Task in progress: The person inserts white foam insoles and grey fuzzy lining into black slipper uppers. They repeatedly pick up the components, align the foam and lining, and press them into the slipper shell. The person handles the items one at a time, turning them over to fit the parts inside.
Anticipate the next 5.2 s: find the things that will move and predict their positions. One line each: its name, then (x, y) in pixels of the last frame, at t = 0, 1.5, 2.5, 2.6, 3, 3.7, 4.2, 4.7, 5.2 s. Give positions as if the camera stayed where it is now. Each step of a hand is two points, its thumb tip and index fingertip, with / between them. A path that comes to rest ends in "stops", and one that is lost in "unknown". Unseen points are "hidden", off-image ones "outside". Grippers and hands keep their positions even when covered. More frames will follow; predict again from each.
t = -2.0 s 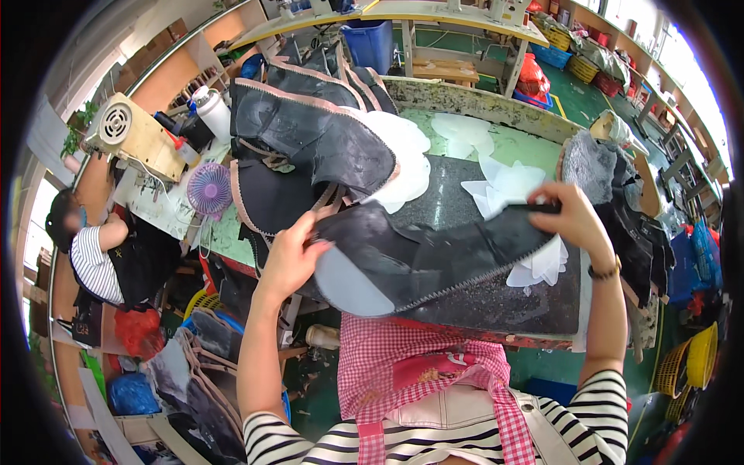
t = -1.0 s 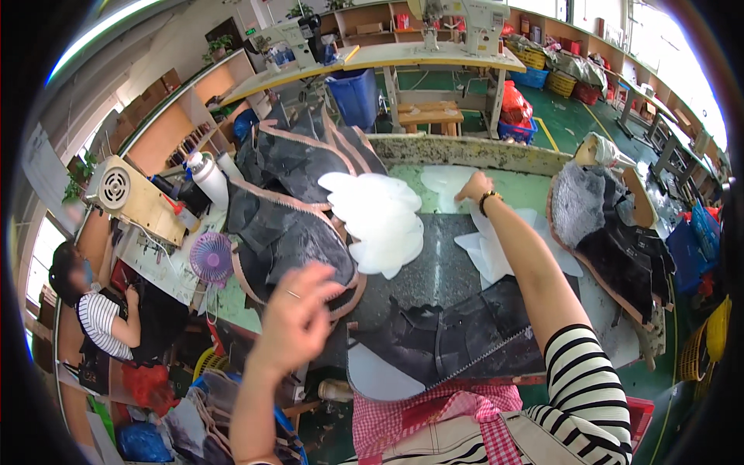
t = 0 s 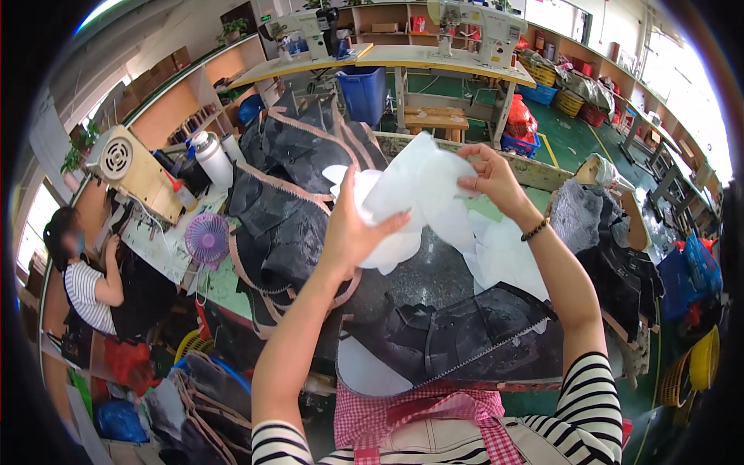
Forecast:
black leather upper with tan trim: (439, 337) (439, 337) (439, 337) (439, 337) (415, 328) (495, 421) (455, 318) stops
bunch of white foam pieces: (436, 192) (511, 268) stops
white notched foam heel piece: (398, 186) (463, 324) (471, 333) (471, 335) (465, 339) (478, 344) (487, 347) stops
left hand: (400, 214)/(376, 184) (443, 349)/(440, 354) (444, 365)/(448, 358) (445, 367)/(448, 361) (437, 359)/(449, 350) (462, 439)/(453, 407) (425, 338)/(445, 324) (409, 330)/(435, 317) (389, 315)/(416, 298)
right hand: (459, 181)/(458, 156) (491, 348)/(480, 320) (471, 359)/(469, 346) (469, 362)/(470, 349) (469, 326)/(473, 317) (512, 447)/(521, 410) (650, 364)/(661, 347) outside (465, 443)/(470, 451)

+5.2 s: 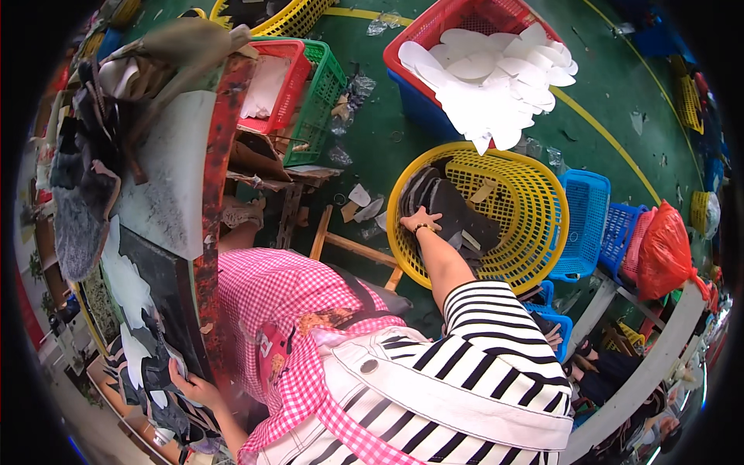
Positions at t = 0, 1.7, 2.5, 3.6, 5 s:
black leather upper with tan trim: (163, 363) (163, 363) (163, 363) (158, 415) (114, 405)
stack of grey fuzzy linings: (448, 215) hidden (116, 309) stops

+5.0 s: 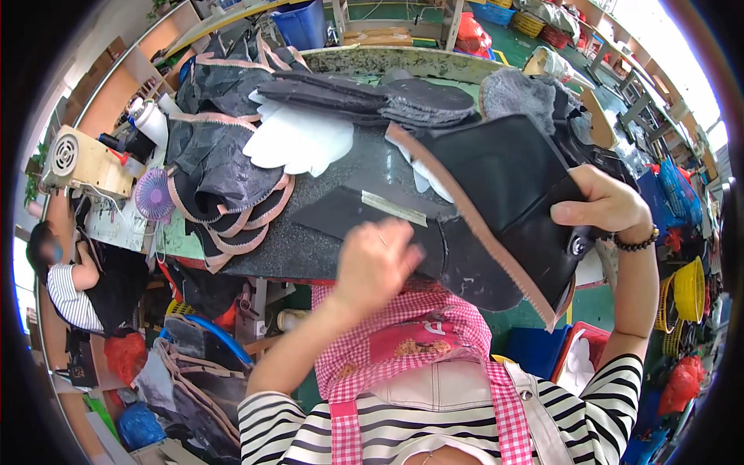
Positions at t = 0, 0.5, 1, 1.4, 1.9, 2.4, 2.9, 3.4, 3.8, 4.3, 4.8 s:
black leather upper with tan trim: (511, 203) (418, 269) (415, 288) (411, 293) (404, 318) (399, 360) (414, 358) (426, 342) (449, 350) (416, 219) (449, 329)
grey and black fuzzy lining: (424, 238) (420, 206) (418, 234) (409, 245) (451, 254) (427, 318) (462, 261) (437, 241) (431, 264) (383, 207) (413, 259)
left hand: (414, 249)/(398, 216) (372, 191)/(372, 211) (385, 286)/(392, 255) (383, 285)/(382, 269) (358, 350)/(367, 319) (382, 361)/(385, 340) (375, 374)/(379, 360) (391, 354)/(391, 340) (396, 378)/(393, 361) (405, 319)/(398, 305) (384, 316)/(384, 302)
right hand: (550, 214)/(542, 216) (465, 278)/(465, 261) (442, 288)/(435, 283) (444, 289)/(433, 255) (442, 319)/(468, 289) (421, 350)/(437, 324) (459, 344)/(464, 319) (451, 340)/(454, 304) (463, 341)/(459, 299) (439, 304)/(438, 277) (431, 294)/(405, 218)

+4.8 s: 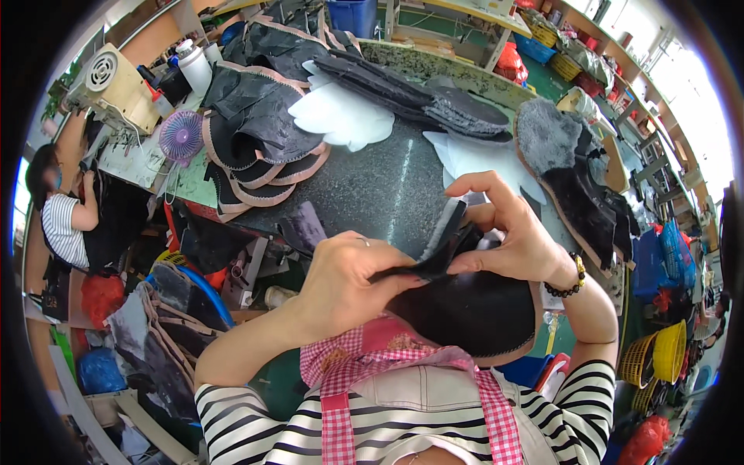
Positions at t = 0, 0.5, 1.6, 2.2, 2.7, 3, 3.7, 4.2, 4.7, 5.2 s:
black leather upper with tan trim: (465, 308) (465, 297) (449, 310) (458, 313) (421, 342) (406, 261) (447, 214) (445, 208) stops
grey and black fuzzy lining: (442, 238) (466, 207) (458, 232) (476, 254) (464, 253) (475, 202) (402, 207) (397, 208) (398, 213) (397, 204)
left hand: (409, 282)/(413, 268) (411, 256)/(418, 234) (413, 282)/(424, 256) (393, 292)/(398, 271) (410, 331)/(417, 307) (335, 231)/(306, 185) (443, 265)/(450, 247) (351, 181)/(335, 151) (340, 187)/(325, 172) (340, 188)/(327, 165)
right hand: (458, 269)/(451, 193) (472, 249)/(486, 213) (477, 253)/(480, 229) (497, 271)/(486, 246) (467, 334)/(482, 306) (463, 274)/(474, 251) (527, 256)/(527, 213) (474, 278)/(469, 258) (476, 287)/(470, 259) (381, 247)/(375, 202)

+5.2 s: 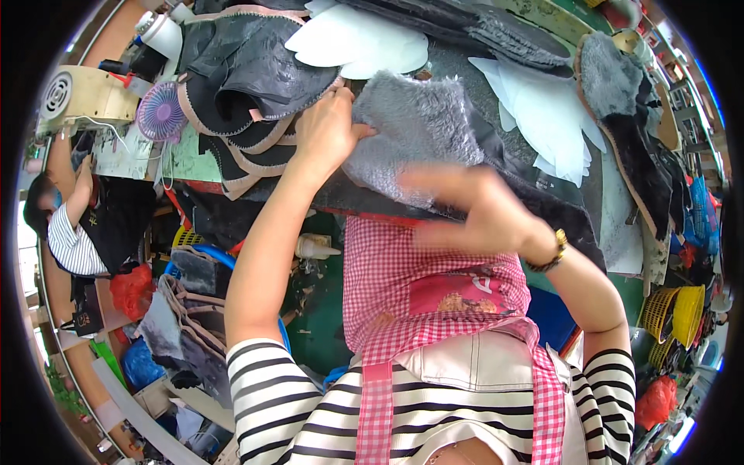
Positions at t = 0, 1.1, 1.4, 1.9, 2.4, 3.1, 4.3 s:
black leather upper with tan trim: (494, 149) (445, 173) (371, 81) (548, 193) (583, 198) (622, 287) (574, 365)
grey and black fuzzy lining: (442, 145) (489, 234) (490, 133) (610, 142) (600, 131) (641, 204) (582, 291)
left hand: (367, 130)/(347, 105) (370, 224)/(354, 219) (401, 180)/(376, 163) (486, 133)/(568, 121) (527, 178)/(533, 142) (576, 290)/(575, 244) (517, 294)/(522, 315)
right hand: (435, 212)/(422, 154) (535, 218)/(516, 195) (497, 42)/(463, 2) (567, 249)/(602, 223) (575, 248)/(609, 226) (658, 265)/(679, 216) (614, 306)/(628, 299)

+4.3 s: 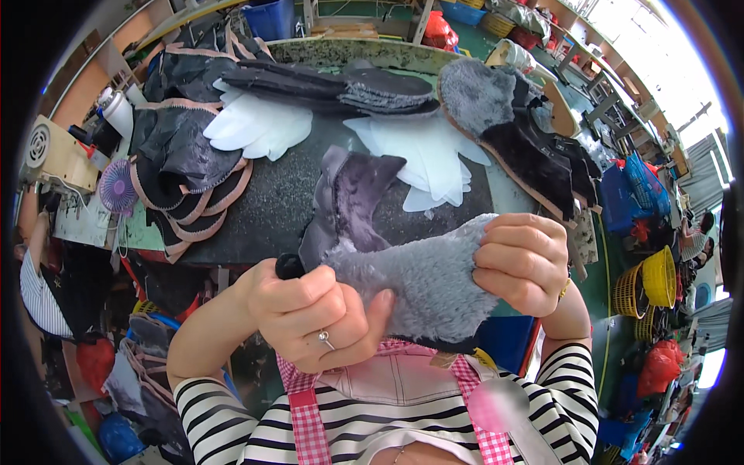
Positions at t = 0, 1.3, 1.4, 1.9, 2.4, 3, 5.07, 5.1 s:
black leather upper with tan trim: (436, 343) (379, 156) (414, 140) (513, 164) (498, 148) stops
black leather upper with tan trim: (186, 149) (186, 149) (186, 149) (186, 149) (191, 147) (148, 154) (296, 214) (296, 214)
grey and black fuzzy lining: (395, 267) hidden hidden (518, 115) stops
white foam toe piece: hidden hidden hidden hidden hidden (415, 142) (209, 249) (209, 249)
left hand: (361, 292)/(363, 306) (264, 51)/(283, 60) (291, 9)/(312, 12) (300, 161)/(293, 137) (197, 117)/(188, 108) (132, 52)/(137, 39) (212, 155)/(203, 159) (209, 153)/(201, 159)
right hand: (478, 282)/(482, 268) (393, 272)/(433, 261) (437, 234)/(491, 238) (530, 151)/(535, 125) (491, 157)/(486, 139) (427, 155)/(428, 133) (319, 244)/(307, 256) (307, 236)/(298, 240)

